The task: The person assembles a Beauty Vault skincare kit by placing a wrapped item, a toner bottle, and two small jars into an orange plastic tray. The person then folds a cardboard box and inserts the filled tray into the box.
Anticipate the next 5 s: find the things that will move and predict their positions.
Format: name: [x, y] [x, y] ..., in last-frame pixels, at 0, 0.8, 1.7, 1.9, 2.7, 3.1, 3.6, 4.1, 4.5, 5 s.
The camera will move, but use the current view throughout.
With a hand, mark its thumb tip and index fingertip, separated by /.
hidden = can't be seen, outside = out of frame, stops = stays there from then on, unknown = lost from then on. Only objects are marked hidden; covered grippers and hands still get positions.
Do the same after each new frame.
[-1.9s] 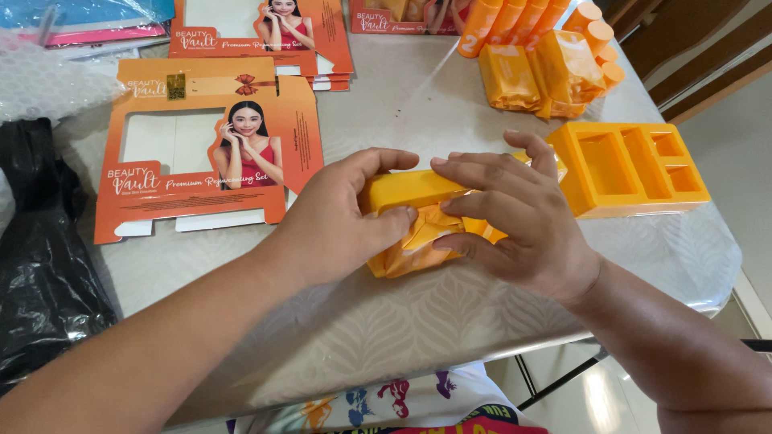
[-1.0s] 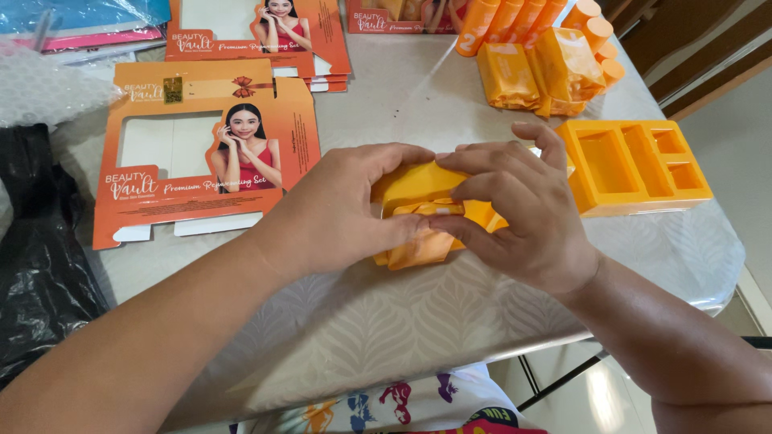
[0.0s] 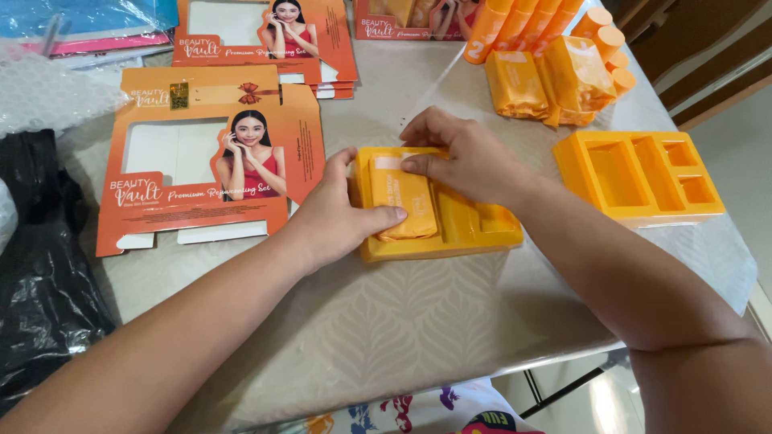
orange plastic tray: [439, 205] [419, 220] stops
orange wrapped soap bar: [402, 197] [394, 201] [385, 201] [358, 213] stops
orange toner bottle: [487, 30] [487, 30] [485, 25] [460, 45] [406, 159] [403, 157] [382, 134] [388, 146] [394, 154] [386, 143]
left hand: [402, 212]/[351, 149] [399, 223]/[392, 162] [393, 225]/[390, 171] [380, 205]/[381, 157] [406, 243]/[398, 186] [406, 247]/[398, 189] [382, 214]/[363, 150] [379, 238]/[340, 156] [402, 241]/[380, 190] [391, 228]/[371, 175]
right hand: [405, 165]/[409, 137] [421, 136]/[420, 111] [490, 16]/outside [484, 10]/outside [424, 88]/[417, 94] [449, 80]/[426, 94] [438, 101]/[416, 80] [442, 102]/[419, 82] [435, 109]/[413, 86] [435, 104]/[416, 77]

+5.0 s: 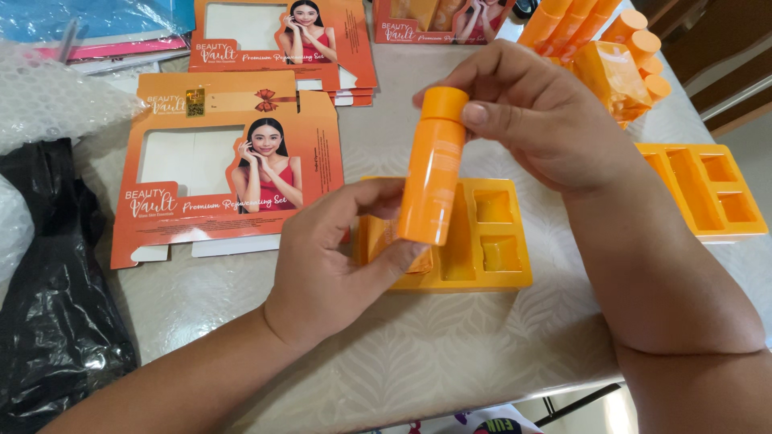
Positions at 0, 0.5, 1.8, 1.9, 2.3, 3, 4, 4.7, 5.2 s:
orange toner bottle: [433, 166] [436, 171] [463, 151] [475, 172] [460, 217] [451, 225] [449, 227] [454, 236] [454, 236]
left hand: [422, 243]/[402, 187] [411, 249]/[379, 167] [426, 267]/[390, 150] [419, 282]/[394, 144] [398, 293]/[395, 157] [398, 291]/[398, 156] [397, 292]/[397, 155] [400, 301]/[393, 158] [403, 298]/[395, 163]
right hand: [473, 114]/[452, 85] [477, 110]/[476, 90] [479, 230]/[496, 44] [486, 235]/[496, 70] [471, 271]/[474, 147] [469, 281]/[449, 171] [469, 287]/[442, 171] [666, 28]/[688, 10] [633, 51]/[663, 29]

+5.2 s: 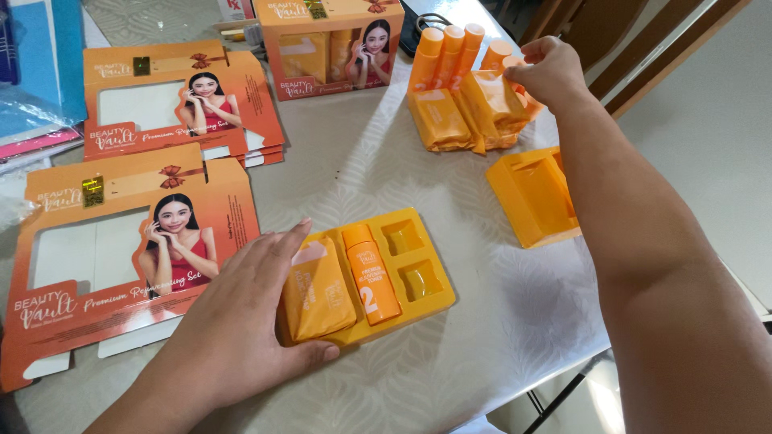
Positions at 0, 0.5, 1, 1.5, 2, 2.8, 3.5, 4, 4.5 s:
small orange jar numbered 3: [516, 70] [502, 59] [520, 6] [418, 147] [367, 213] [341, 210] [345, 211] [312, 181] [307, 179]
left hand: [335, 354]/[302, 221] [335, 347]/[302, 225] [330, 326]/[294, 223] [348, 293]/[323, 208] [368, 250]/[348, 186] [349, 240]/[326, 175] [334, 248]/[316, 189] [315, 220]/[277, 182] [312, 220]/[267, 177]
right hand: [507, 73]/[526, 52] [491, 56]/[512, 34] outside [433, 120]/[403, 94] [371, 184]/[345, 146] [370, 230]/[356, 175] [375, 223]/[351, 177] [372, 226]/[364, 165] [381, 242]/[342, 206]

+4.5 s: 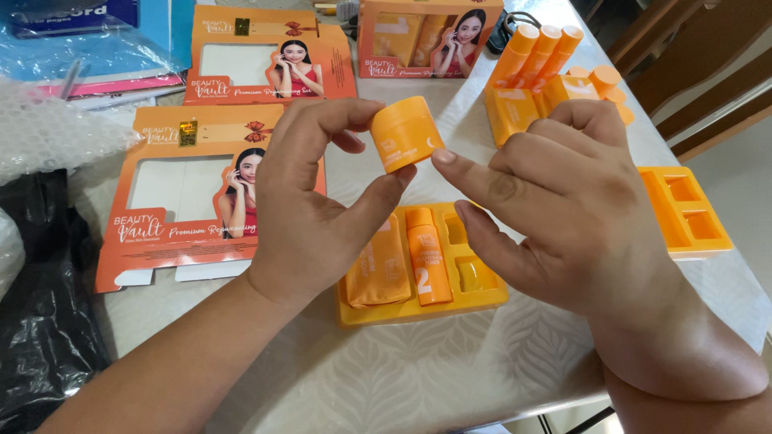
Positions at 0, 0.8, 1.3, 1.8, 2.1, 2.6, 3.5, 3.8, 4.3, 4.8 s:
small orange jar numbered 3: [407, 134] [441, 169] [441, 170] [427, 209] [452, 183] [451, 194] [438, 180] [443, 177] [439, 174] [484, 222]
left hand: [401, 175]/[375, 125] [427, 191]/[415, 160] [427, 194]/[414, 158] [418, 195]/[423, 176] [429, 200]/[445, 157] [426, 195]/[447, 170] [399, 185]/[438, 166] [396, 172]/[425, 157] [415, 179]/[432, 176] [430, 238]/[428, 183]
right hand: [462, 206]/[440, 160] [451, 191]/[473, 140] [451, 193]/[475, 139] [435, 242]/[430, 155] [424, 222]/[489, 115] [416, 234]/[481, 127] [414, 220]/[468, 125] [428, 213]/[439, 154] [453, 226]/[445, 134] [498, 245]/[485, 201]

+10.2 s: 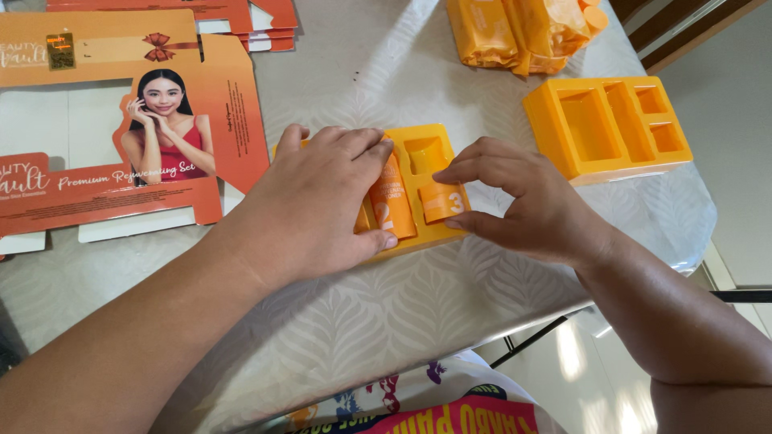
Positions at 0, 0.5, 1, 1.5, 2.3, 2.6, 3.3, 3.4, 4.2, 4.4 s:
orange plastic tray: [380, 194] [378, 194] [380, 195] [380, 197] [383, 197] [383, 205] [386, 215] stops
small orange jar numbered 3: [443, 200] [439, 202] [442, 204] [443, 204] [446, 208] [445, 220] stops
small orange jar: hidden hidden hidden hidden hidden hidden [574, 6] [569, 9] outside [480, 53]
left hand: [389, 247]/[379, 142] [385, 241]/[380, 137] [386, 243]/[384, 138] [386, 248]/[386, 140] [386, 246]/[387, 140] [389, 253]/[393, 142] [398, 203]/[388, 121] [399, 203]/[386, 123] [394, 187]/[393, 132] [384, 139]/[421, 136]
right hand: [455, 221]/[440, 180] [451, 225]/[435, 186] [452, 234]/[430, 189] [456, 236]/[437, 179] [454, 236]/[428, 195] outside [541, 10]/outside [542, 13]/outside outside [530, 41]/outside

